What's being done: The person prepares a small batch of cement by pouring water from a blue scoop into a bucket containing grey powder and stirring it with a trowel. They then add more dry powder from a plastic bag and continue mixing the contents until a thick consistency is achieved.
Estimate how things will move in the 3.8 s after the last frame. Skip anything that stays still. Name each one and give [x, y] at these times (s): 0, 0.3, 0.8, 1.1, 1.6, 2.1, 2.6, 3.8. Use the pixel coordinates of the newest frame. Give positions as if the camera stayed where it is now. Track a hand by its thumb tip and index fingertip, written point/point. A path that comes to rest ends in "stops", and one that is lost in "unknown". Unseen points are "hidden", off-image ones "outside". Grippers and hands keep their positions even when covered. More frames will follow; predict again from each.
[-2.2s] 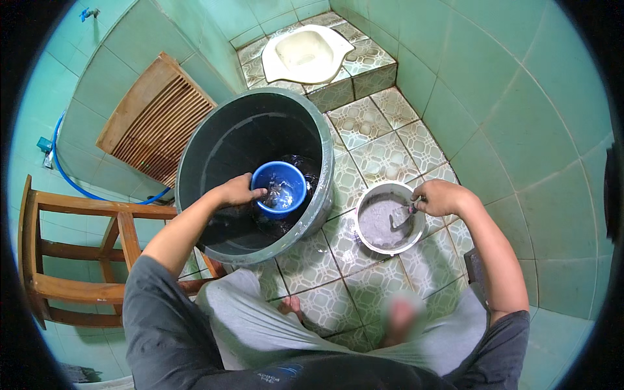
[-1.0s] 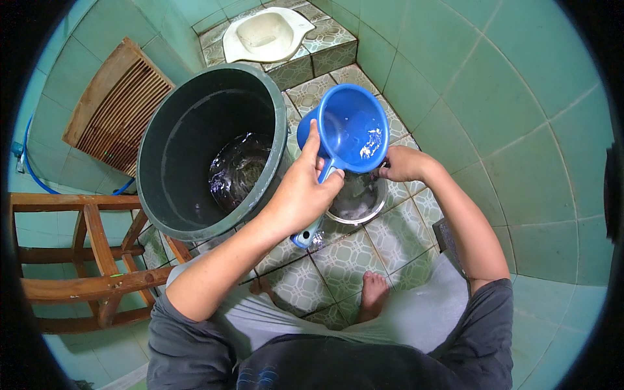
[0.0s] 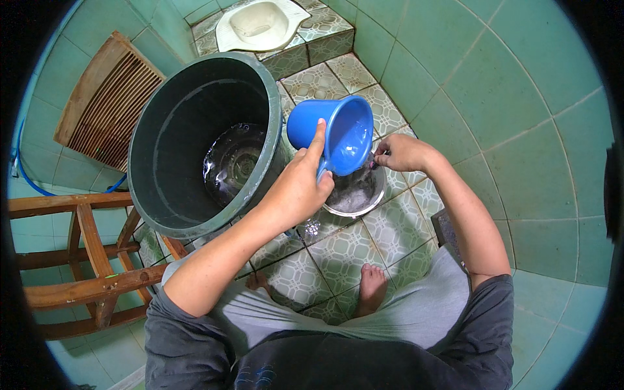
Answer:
blue plastic water scoop: [335, 132] [337, 129] [350, 104] [351, 62] [301, 37] [296, 50] [324, 57] [321, 53]
small metal trowel: [369, 171] [371, 169] [377, 166] [370, 174] [354, 174] [367, 183] [364, 170] [364, 167]
left hand: [329, 175]/[318, 122] [331, 172]/[319, 116] [331, 147]/[317, 92] [333, 113]/[319, 55] [300, 68]/[294, 40] [297, 76]/[295, 53] [302, 95]/[302, 47] [284, 80]/[289, 48]
right hand: [380, 161]/[380, 157] [381, 159]/[383, 157] [380, 171]/[389, 164] [376, 172]/[378, 167] [361, 179]/[363, 176] [375, 190]/[377, 188] [369, 173]/[375, 168] [366, 164]/[372, 159]

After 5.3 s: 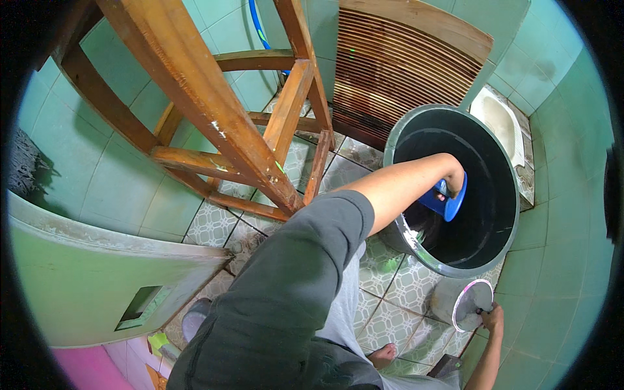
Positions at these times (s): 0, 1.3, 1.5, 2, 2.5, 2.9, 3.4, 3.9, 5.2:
blue plastic water scoop: [445, 198] [425, 205] stops
small white cement bucket: [464, 304] [464, 304] [464, 304] [469, 303] [471, 298] [469, 293] stops
small metal trowel: [480, 311] [477, 312] [477, 313] [477, 314] [464, 304] [459, 294] [465, 304] [467, 297] [474, 297]
left hand: [453, 201]/[443, 201] [540, 224]/[532, 198] [502, 321]/[490, 315] [464, 288]/[465, 279] [464, 281]/[470, 273] [463, 277]/[465, 268] [466, 276]/[466, 270] [467, 275]/[468, 269] [468, 277]/[473, 267]
right hand: [484, 312]/[487, 305] [479, 316]/[485, 309] [478, 312]/[480, 312] [482, 320]/[485, 319] [468, 311]/[468, 309] [464, 303]/[464, 304] [467, 310]/[467, 310] [470, 302]/[469, 305] [474, 301]/[473, 302]

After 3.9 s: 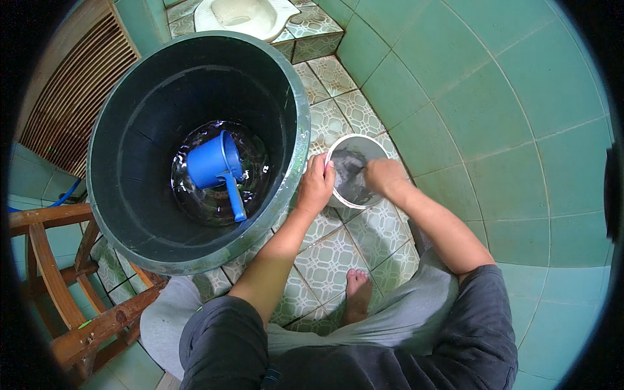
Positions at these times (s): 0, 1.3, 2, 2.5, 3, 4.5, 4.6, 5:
small metal trowel: [361, 173] [366, 167] [366, 166] [373, 169] [361, 180] [354, 171] [354, 171] [342, 175]
left hand: [330, 163]/[326, 157] [333, 164]/[329, 150] [343, 173]/[343, 149] [337, 169]/[336, 149] [340, 170]/[340, 151] [334, 160]/[332, 147] stops
right hand: [368, 174]/[372, 175] [370, 172]/[371, 170] [372, 166]/[371, 158] [375, 168]/[376, 166] [361, 178]/[368, 184] [362, 170]/[363, 170] [361, 167]/[361, 167] [352, 178]/[351, 177]

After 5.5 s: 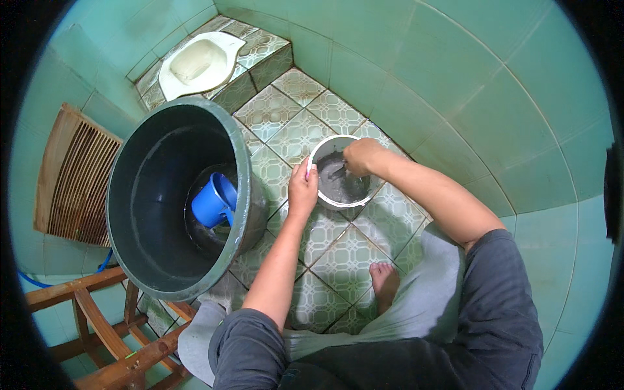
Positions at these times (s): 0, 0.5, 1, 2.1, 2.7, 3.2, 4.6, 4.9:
small metal trowel: [341, 171] [338, 159] [360, 176] [340, 158] [328, 169] [328, 177] [341, 184] [359, 178]
right hand: [353, 166]/[356, 164] [355, 165]/[357, 165] [363, 166]/[367, 165] [350, 164]/[352, 165] [339, 165]/[341, 164] [340, 172]/[341, 170] [357, 183]/[353, 184] [369, 175]/[364, 173]

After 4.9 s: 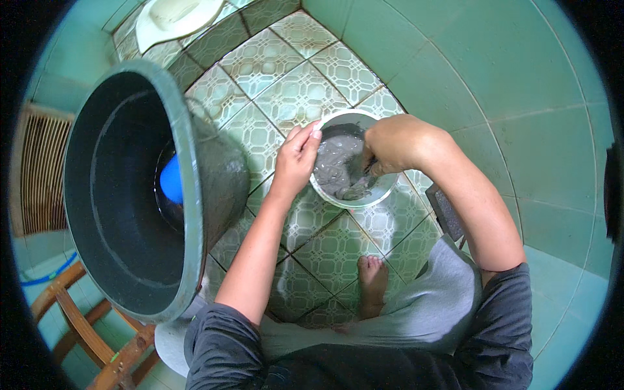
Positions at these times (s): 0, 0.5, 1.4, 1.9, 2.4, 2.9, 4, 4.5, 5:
small white cement bucket: [352, 159] [348, 160] [364, 155] [358, 155] [351, 157] [357, 157] [353, 157] [357, 157] [359, 157]
small metal trowel: [368, 169] [375, 166] [371, 150] [368, 140] [369, 166] [357, 161] [359, 159] [339, 160] [350, 137]
left hand: [319, 135]/[320, 125] [325, 130]/[326, 119] [337, 128]/[333, 116] [336, 126]/[337, 118] [326, 129]/[327, 119] stops
right hand: [381, 169]/[375, 162] [379, 162]/[385, 158] [384, 148]/[387, 150] [386, 147]/[387, 148] [381, 167]/[385, 164] [355, 163]/[364, 160] [374, 161]/[373, 158] [353, 170]/[353, 168] [362, 150]/[361, 149]

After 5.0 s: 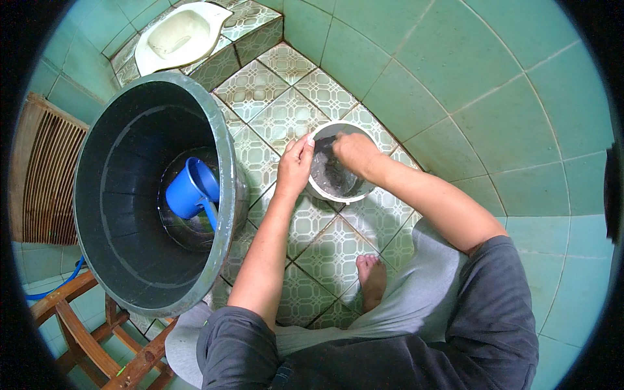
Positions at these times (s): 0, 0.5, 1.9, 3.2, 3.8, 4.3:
small white cement bucket: [342, 162] [342, 162] [341, 163] [338, 168] [346, 176] [408, 167]
small metal trowel: [332, 146] [335, 184] [330, 157] [348, 162] [354, 156] [398, 189]
left hand: [310, 143]/[309, 135] [310, 143]/[309, 135] [311, 144]/[309, 136] [315, 156]/[303, 149] [314, 194]/[303, 177] [367, 214]/[325, 173]
right hand: [343, 156]/[343, 156] [348, 181]/[347, 180] [345, 156]/[345, 157] [353, 154]/[356, 153] [368, 168]/[370, 169] [419, 181]/[414, 203]

